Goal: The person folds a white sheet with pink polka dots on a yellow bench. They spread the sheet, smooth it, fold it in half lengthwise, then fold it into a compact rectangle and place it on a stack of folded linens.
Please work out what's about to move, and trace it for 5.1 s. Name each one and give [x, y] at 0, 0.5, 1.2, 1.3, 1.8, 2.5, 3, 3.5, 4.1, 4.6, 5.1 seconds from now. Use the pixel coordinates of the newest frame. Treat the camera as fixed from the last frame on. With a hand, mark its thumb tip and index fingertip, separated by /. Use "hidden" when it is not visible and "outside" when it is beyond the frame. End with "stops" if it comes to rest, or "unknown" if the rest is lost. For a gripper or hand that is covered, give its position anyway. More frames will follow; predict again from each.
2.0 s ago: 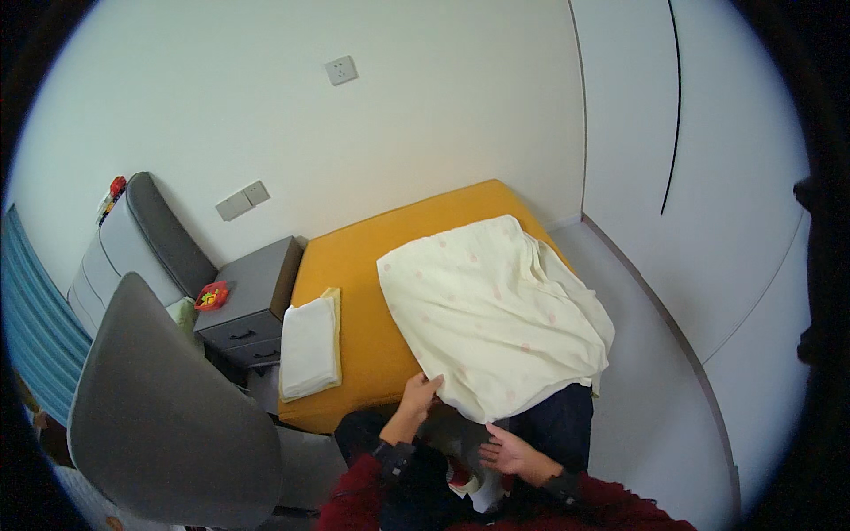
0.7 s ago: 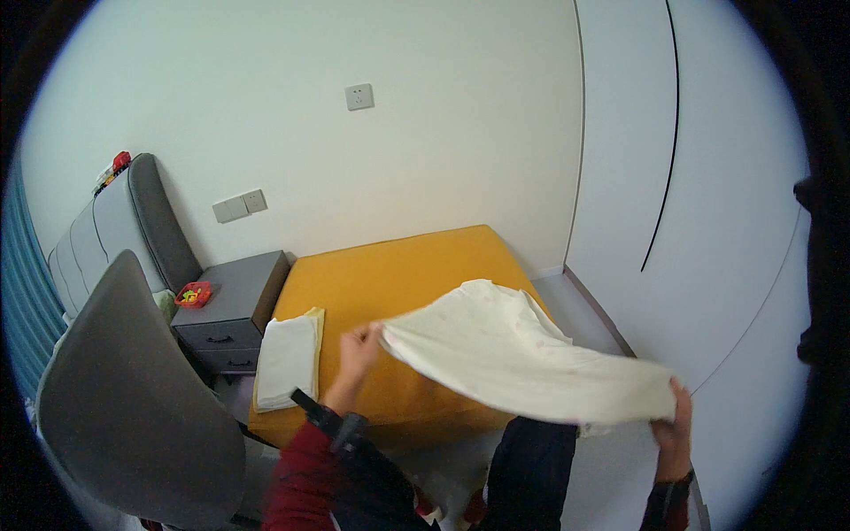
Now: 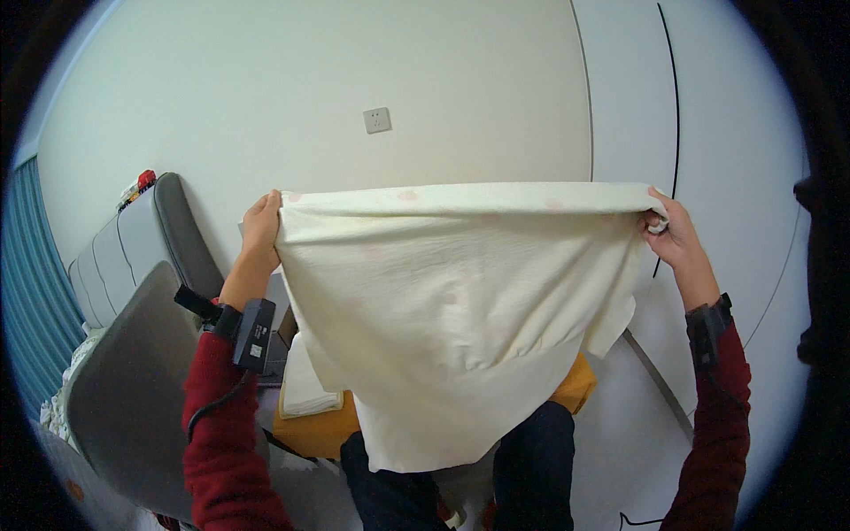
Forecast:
cream dress with pink polka dots: [452, 305] [428, 260] [456, 405] [455, 406] [458, 407] [451, 411] [455, 391] [437, 258] [429, 312] [432, 270] [437, 300]
left hand: [275, 191]/[289, 196] [242, 157]/[255, 165] [330, 459]/[339, 462] [338, 479]/[343, 483] [320, 490]/[327, 485] [357, 518]/[358, 511] [296, 432]/[303, 434] [227, 211]/[229, 227] [214, 171]/[212, 193] [213, 174]/[211, 195] [260, 210]/[253, 217]
right hand: [652, 187]/[649, 195] [592, 159]/[587, 166] [594, 411]/[589, 410] [595, 423]/[594, 420] [600, 435]/[601, 441] [591, 452]/[590, 454] [616, 375]/[612, 381] [615, 162]/[615, 181] [635, 128]/[625, 143] [633, 134]/[632, 154] [611, 155]/[612, 172]

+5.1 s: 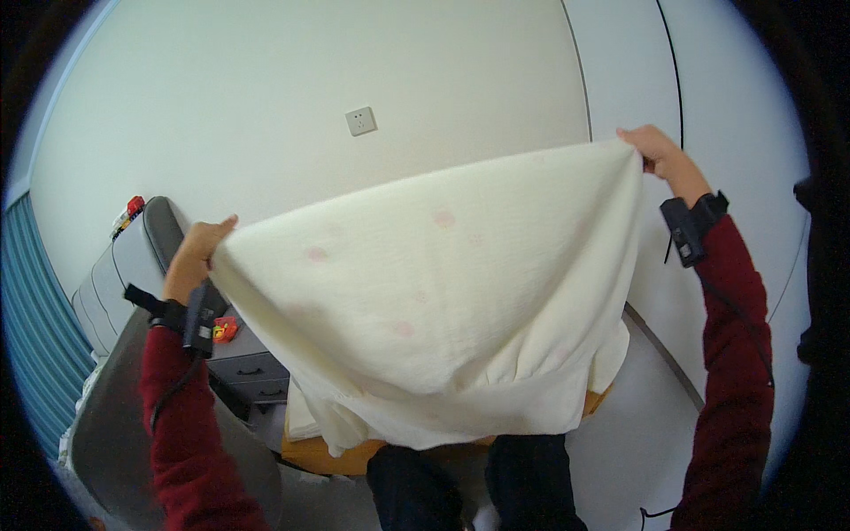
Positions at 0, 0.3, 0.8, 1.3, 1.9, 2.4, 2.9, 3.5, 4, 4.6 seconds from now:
cream dress with pink polka dots: [438, 305] [438, 281] [438, 280] [469, 377] [467, 381] [472, 409] [473, 418] [475, 416] stops
left hand: [235, 224]/[230, 232] [238, 181]/[236, 205] [237, 299]/[244, 317] [320, 452]/[326, 466] [319, 451]/[324, 469] [312, 501]/[318, 513] [337, 526]/outside [332, 489]/[335, 493] [342, 477]/[329, 465] [347, 400]/[341, 389]
right hand: [614, 126]/[617, 145] [601, 112]/[598, 128] [639, 216]/[631, 233] [623, 385]/[615, 397] [629, 378]/[633, 394] [658, 410]/[658, 423] [648, 423]/[645, 430] [632, 398]/[638, 396] [617, 389]/[615, 389] [575, 330]/[575, 325]

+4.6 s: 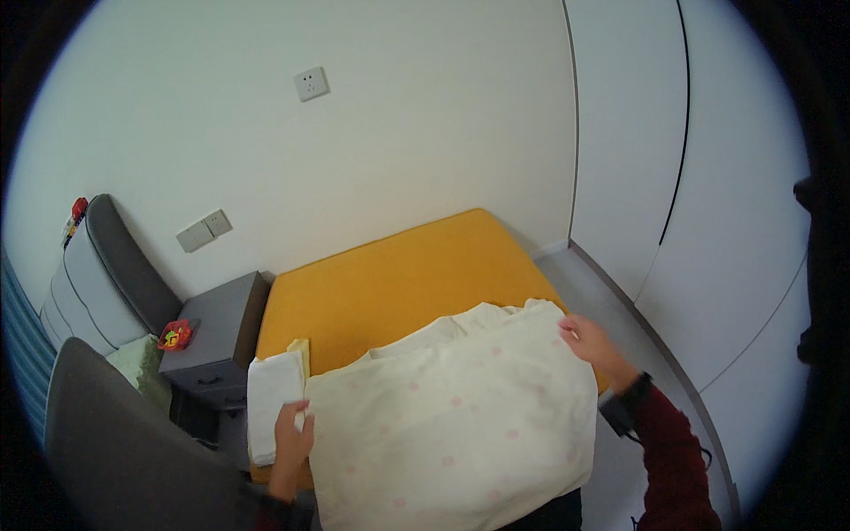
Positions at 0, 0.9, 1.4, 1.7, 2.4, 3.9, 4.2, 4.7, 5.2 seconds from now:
cream dress with pink polka dots: [454, 418] [451, 390] [451, 396] [451, 396] [452, 406] [460, 403] [457, 401] [462, 391] [464, 394]
left hand: [312, 420]/[304, 407] [338, 324]/[332, 319] [330, 396]/[319, 376] [340, 491]/[330, 485] [296, 507]/[301, 508] [333, 383]/[325, 374] [344, 357]/[333, 348] [338, 317]/[334, 323] [375, 319]/[366, 314]
right hand: [563, 333]/[563, 326] [545, 269]/[544, 262] [569, 328]/[572, 314] [597, 416]/[598, 412] [640, 392]/[635, 393] [547, 315]/[551, 301] [524, 296]/[525, 280] [564, 250]/[568, 249] [505, 282]/[498, 280]

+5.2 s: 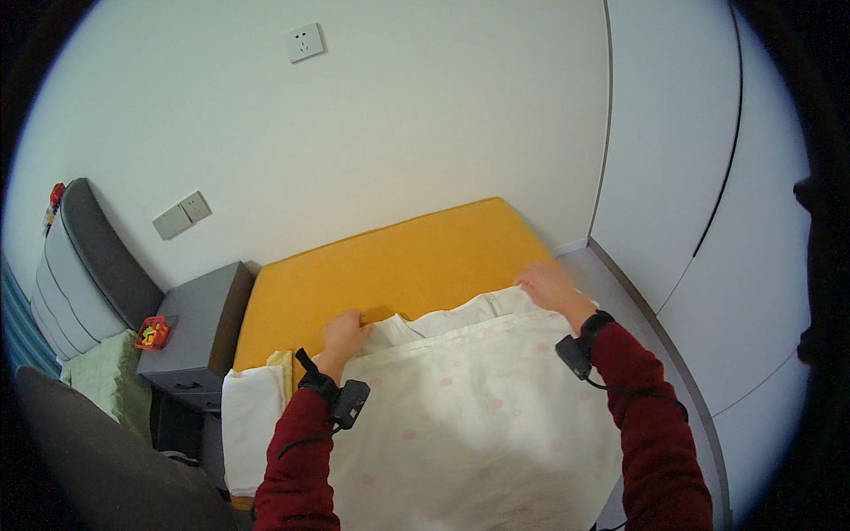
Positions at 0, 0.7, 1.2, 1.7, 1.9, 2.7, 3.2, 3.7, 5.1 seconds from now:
cream dress with pink polka dots: [471, 412] [466, 398] [458, 400] [468, 404] [468, 404] [468, 404] [478, 405] [480, 413] [486, 445]
left hand: [372, 325]/[362, 318] [382, 292]/[371, 294] [354, 311]/[348, 319] [382, 332]/[374, 322] [443, 429]/[446, 393] outside/[325, 526] outside outside outside
right hand: [529, 288]/[521, 285] [502, 260]/[493, 250] [533, 271]/[533, 265] [519, 304]/[518, 294] [510, 391]/[502, 371] [637, 448]/[643, 436] [642, 433]/[635, 432] [670, 432]/[662, 433] [669, 445]/[660, 446]

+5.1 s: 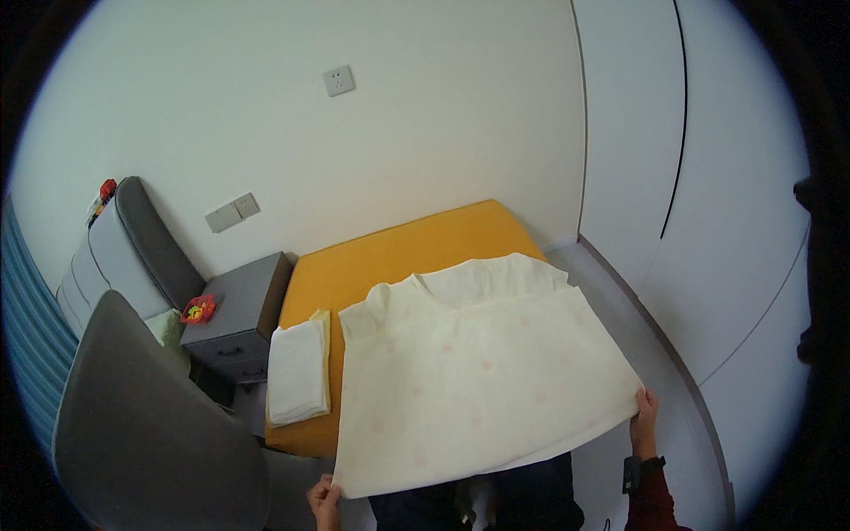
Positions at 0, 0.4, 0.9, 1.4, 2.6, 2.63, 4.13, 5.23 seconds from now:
cream dress with pink polka dots: [478, 374] [476, 377] [471, 375] [468, 353] [462, 358] [461, 358] [469, 353] [467, 362]
left hand: [334, 482]/[337, 491] [349, 499]/[351, 501] [326, 414]/[329, 420] [382, 290]/[377, 286] [376, 294]/[368, 296] [376, 294]/[368, 297] [408, 337]/[406, 327] [403, 332]/[395, 333]
right hand: [641, 389]/[634, 391] [630, 400]/[625, 402] [616, 342]/[617, 341] [519, 271]/[519, 259] [488, 260]/[491, 260] [487, 257]/[491, 258] [505, 304]/[505, 297] [494, 309]/[498, 307]

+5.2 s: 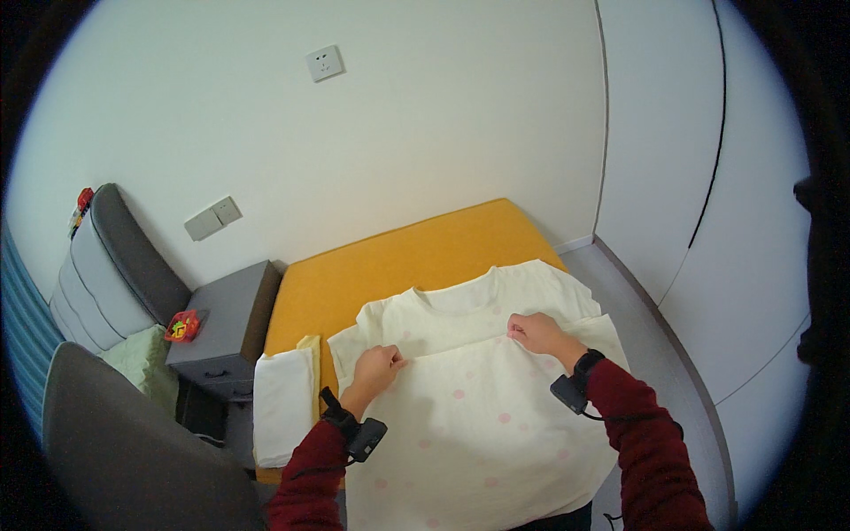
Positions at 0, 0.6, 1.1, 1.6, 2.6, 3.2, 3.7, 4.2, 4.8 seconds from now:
cream dress with pink polka dots: [478, 396] [485, 388] [483, 400] [502, 506] outside [510, 530] [485, 441] [466, 378] [462, 376]
left hand: [405, 362]/[395, 364] [402, 371]/[391, 363] [367, 390]/[352, 382] outside unknown
right hand: [510, 334]/[515, 331] [529, 327]/[540, 319] [595, 335]/[600, 324] [737, 449]/[744, 451] unknown

